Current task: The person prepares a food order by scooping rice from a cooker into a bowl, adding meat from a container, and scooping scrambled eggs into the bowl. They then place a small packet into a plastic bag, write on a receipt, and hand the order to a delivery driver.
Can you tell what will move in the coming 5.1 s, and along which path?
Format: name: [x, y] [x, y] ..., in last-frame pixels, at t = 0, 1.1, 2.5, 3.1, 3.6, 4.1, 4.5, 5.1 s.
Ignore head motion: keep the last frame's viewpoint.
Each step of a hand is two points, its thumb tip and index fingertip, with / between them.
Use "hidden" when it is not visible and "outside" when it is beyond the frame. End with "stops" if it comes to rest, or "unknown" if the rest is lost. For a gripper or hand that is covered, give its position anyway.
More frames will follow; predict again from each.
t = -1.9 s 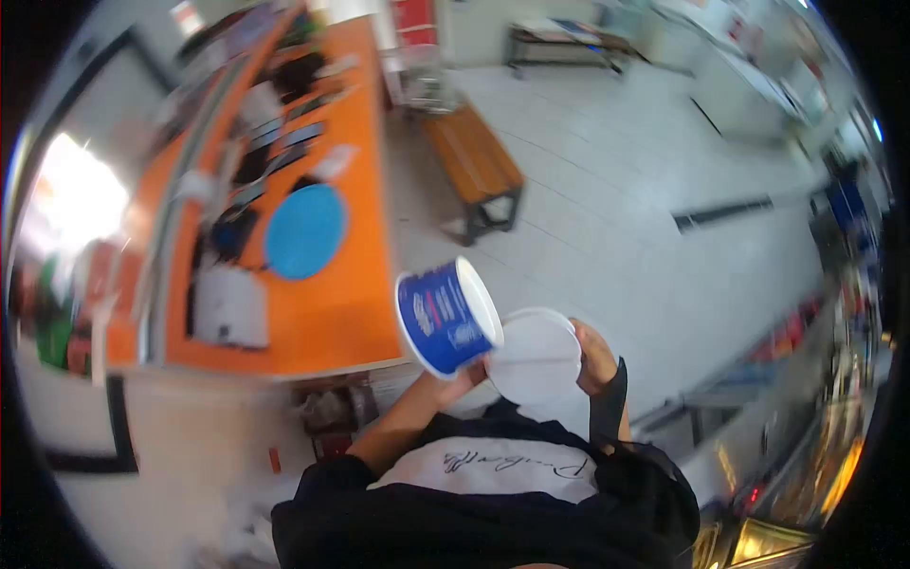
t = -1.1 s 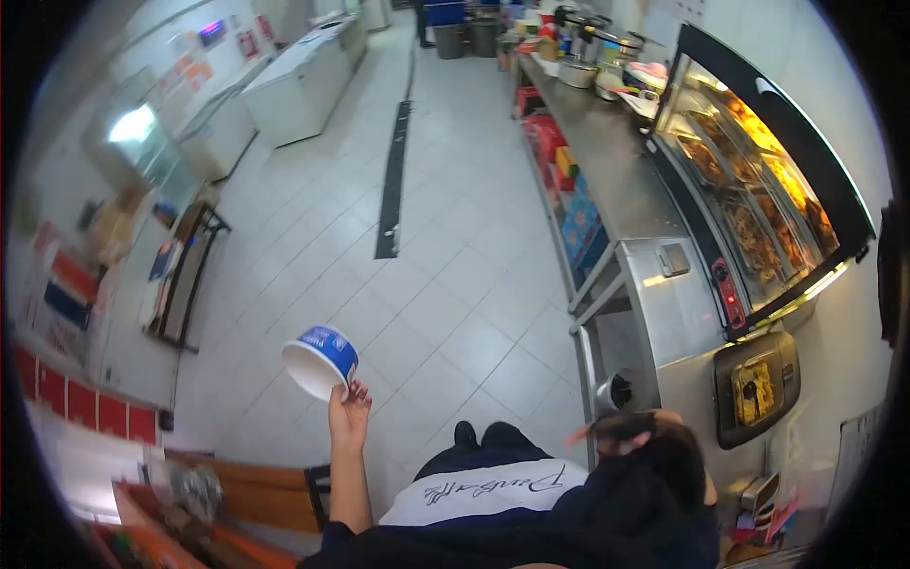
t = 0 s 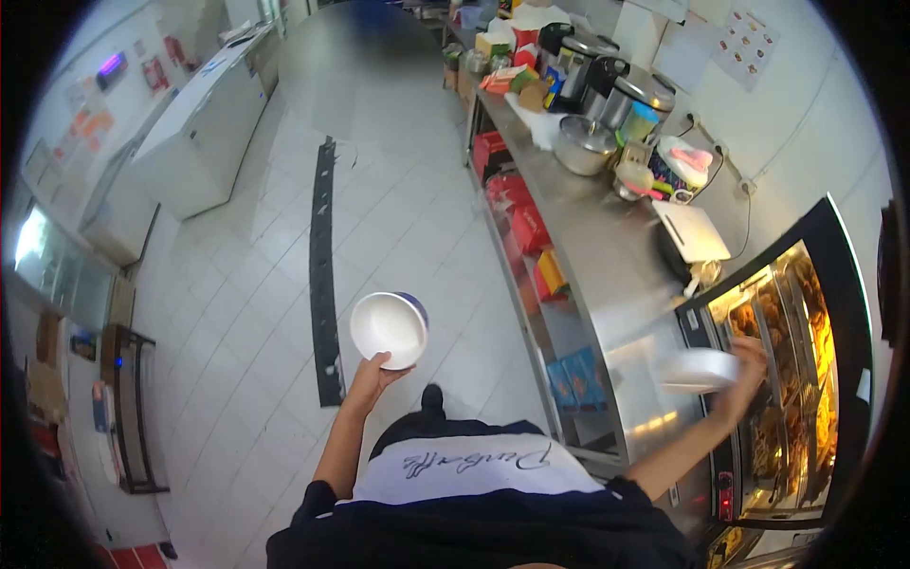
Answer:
blue and white paper bowl: [390, 329] [550, 147] [583, 174] stops
white divided insert tray: [697, 370] [594, 221] stops
pink rice scoop: [691, 158] [691, 158] [686, 170] [716, 145] [719, 144] [685, 167] [682, 164] [674, 168]
white rice cooker lid: [684, 164] [684, 164] [685, 162] [719, 139] [726, 146] stops
left hand: [388, 353]/[398, 349] [541, 136]/[544, 143] [688, 141]/[685, 142] [690, 132]/[692, 126] [661, 157]/[656, 159] [662, 154]/[656, 156] [664, 153]/[657, 156] [665, 149]/[665, 154]
right hand: [739, 361]/[735, 351] [572, 25]/[573, 25] [688, 176]/[686, 179] [710, 149]/[710, 150] [718, 152]/[719, 151] [694, 170]/[693, 171] [692, 167]/[690, 167] [683, 165]/[685, 168]

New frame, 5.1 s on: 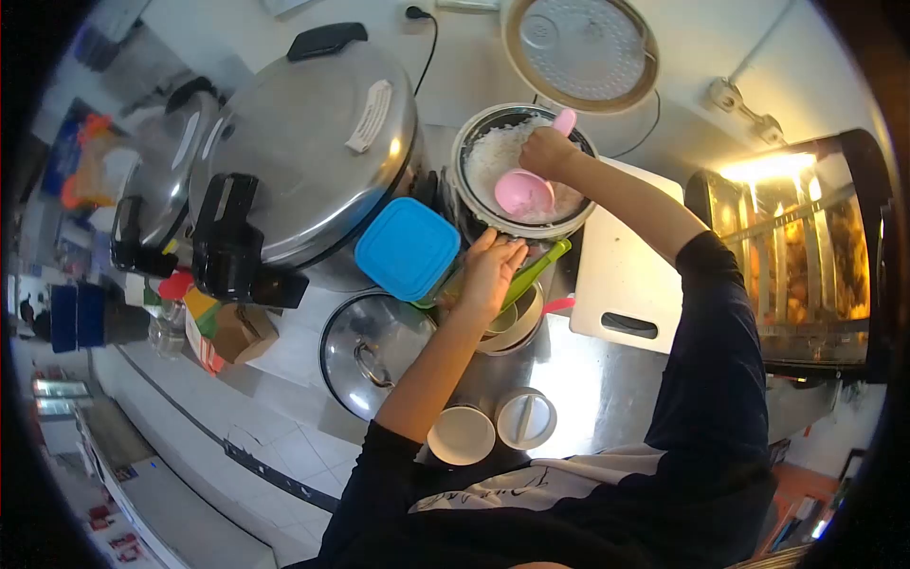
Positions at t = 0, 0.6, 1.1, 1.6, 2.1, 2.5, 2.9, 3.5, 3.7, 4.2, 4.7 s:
pink rice scoop: [525, 192] [516, 183] [532, 194] [528, 168] [510, 193] [511, 203] [545, 161] [532, 198] [519, 200] [519, 167] [511, 192]
right hand: [533, 163]/[540, 164] [540, 161]/[544, 160] [545, 164]/[549, 164] [544, 150]/[549, 150] [524, 168]/[529, 167] [527, 178]/[530, 177] [549, 137]/[550, 134] [548, 169]/[550, 170] [536, 174]/[541, 173] [535, 146]/[541, 146] [528, 165]/[531, 163]

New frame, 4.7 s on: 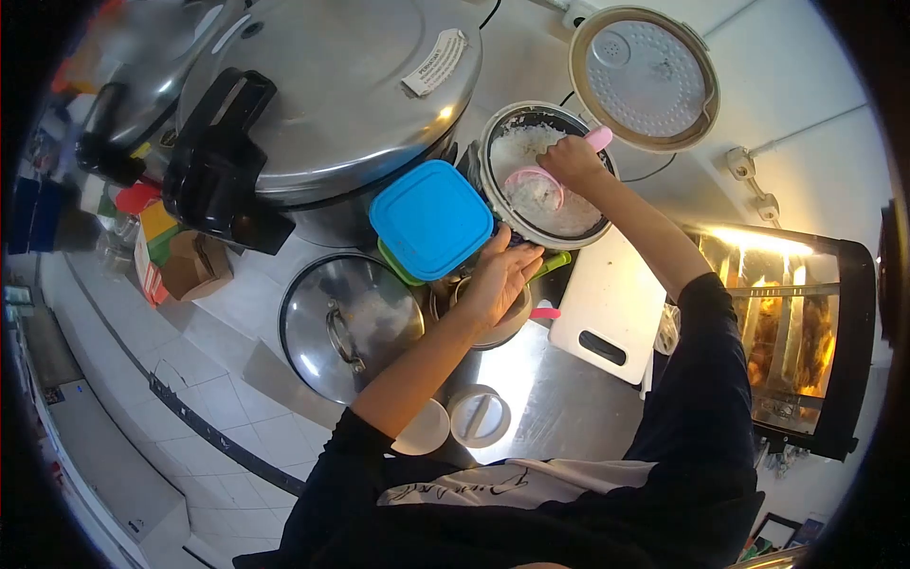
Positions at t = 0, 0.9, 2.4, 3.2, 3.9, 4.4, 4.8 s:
pink rice scoop: [535, 189] [559, 179] [429, 456] [435, 457] [720, 59] [604, 205] [629, 168]
white rice cooker lid: [644, 78] [644, 78] hidden hidden [649, 80] [567, 142] [544, 165]
left hand: [529, 250]/[521, 220] [530, 259]/[514, 236] [370, 446]/[377, 417] [377, 433]/[386, 411] [391, 414]/[387, 402] stops
right hand: [555, 167]/[558, 167] [587, 166]/[587, 164] [437, 480]/[446, 459] [455, 471]/[456, 444] [721, 84]/[714, 83] [610, 209]/[629, 190] [608, 179]/[621, 178]

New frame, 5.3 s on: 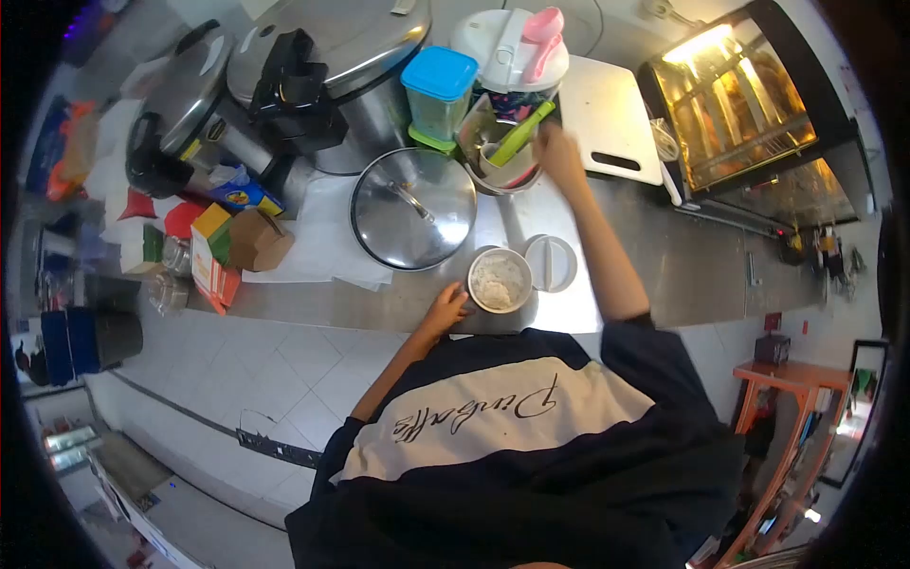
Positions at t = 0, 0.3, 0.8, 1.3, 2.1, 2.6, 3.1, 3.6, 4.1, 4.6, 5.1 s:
blue and white paper bowl: [499, 280] [499, 280] [499, 280] [588, 289] [720, 288] [769, 266] stops
white divided insert tray: [549, 263] [551, 267] [519, 255] [583, 282] [720, 285] [771, 264] stops
left hand: [466, 294]/[460, 284] [462, 294]/[457, 281] [455, 281]/[452, 277] [571, 287]/[563, 275] [715, 292]/[710, 274] [732, 287]/[723, 286] [728, 298]/[721, 299] [696, 216]/[690, 215] [678, 155]/[668, 155] [778, 266]/[788, 257] [803, 311]/[810, 306]
right hand: [537, 138]/[544, 138] [555, 265]/[564, 260] [529, 276]/[532, 269] [631, 334]/[644, 319] [721, 297]/[725, 291] [771, 276]/[767, 278] [757, 294]/[757, 286] [751, 300]/[752, 300] [745, 304]/[743, 303] [783, 245]/[773, 237] [826, 255]/[824, 243]

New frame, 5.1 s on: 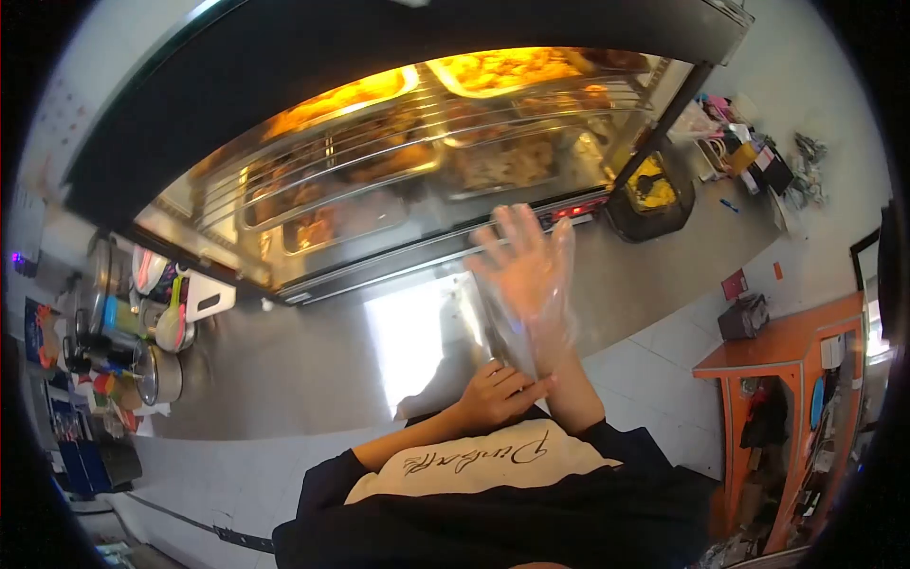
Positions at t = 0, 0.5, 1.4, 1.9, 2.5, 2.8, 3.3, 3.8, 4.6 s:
sliding glass warmer door: [540, 135] [532, 133] [397, 183] stops
small steel meat container: hidden hidden [579, 138] [576, 139] [604, 163] [630, 225] [614, 273] stops
long black spoon: hidden hidden hidden hidden hidden [662, 255] [662, 255] [635, 274] [639, 272]
left hand: [527, 390]/[544, 375] [514, 326]/[505, 317] [522, 345]/[510, 341] [517, 348]/[502, 346] [362, 73]/[331, 23] [402, 2]/outside [463, 30]/outside [500, 53]/outside [615, 317]/[608, 309]
right hand: [566, 227]/[529, 207] [651, 123]/[655, 121] [580, 134]/[574, 132] [590, 138]/[578, 139] [634, 182]/[627, 181] [656, 251]/[648, 250] [630, 298]/[619, 296] [646, 278]/[645, 275] [643, 276]/[640, 272]

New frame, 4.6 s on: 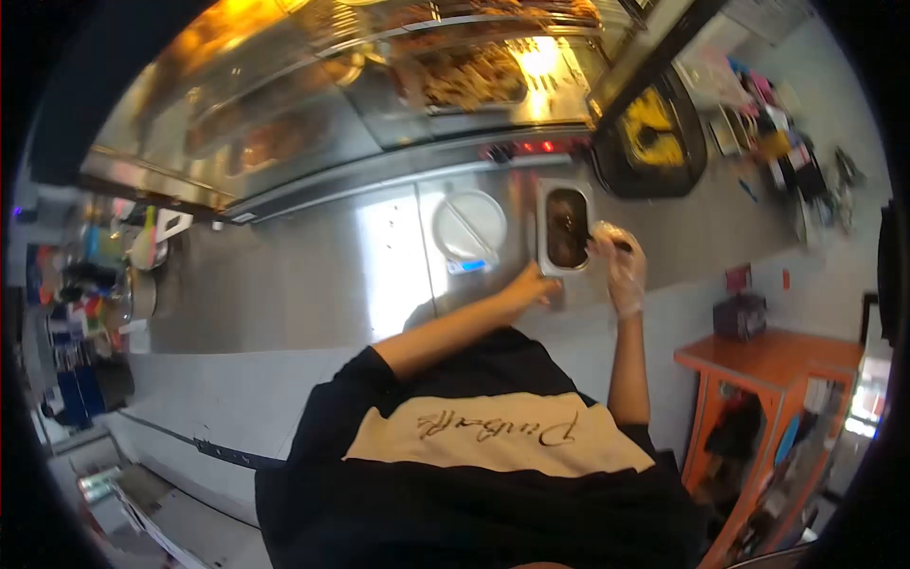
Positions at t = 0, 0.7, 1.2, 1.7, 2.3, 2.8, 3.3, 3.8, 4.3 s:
small steel meat container: [566, 228] [566, 230] [562, 231] [558, 233] [550, 235] [550, 236] [534, 242] stops
long black spoon: [597, 236] [601, 263] [598, 266] [577, 268] [583, 255] [598, 245] [532, 240] [529, 237] [525, 235]
left hand: [559, 284]/[558, 271] [556, 284]/[556, 262] [549, 285]/[532, 254] [547, 295]/[529, 257] [537, 301]/[517, 270] [538, 283]/[538, 285] [520, 291]/[520, 294] [489, 278]/[492, 282] [443, 250]/[427, 243]
right hand: [602, 243]/[601, 236] [635, 270]/[621, 268] [627, 267]/[614, 264] [589, 269]/[578, 263] [620, 272]/[608, 266] [639, 273]/[627, 263] [576, 250]/[563, 242] [550, 255]/[547, 247] [538, 246]/[537, 237]

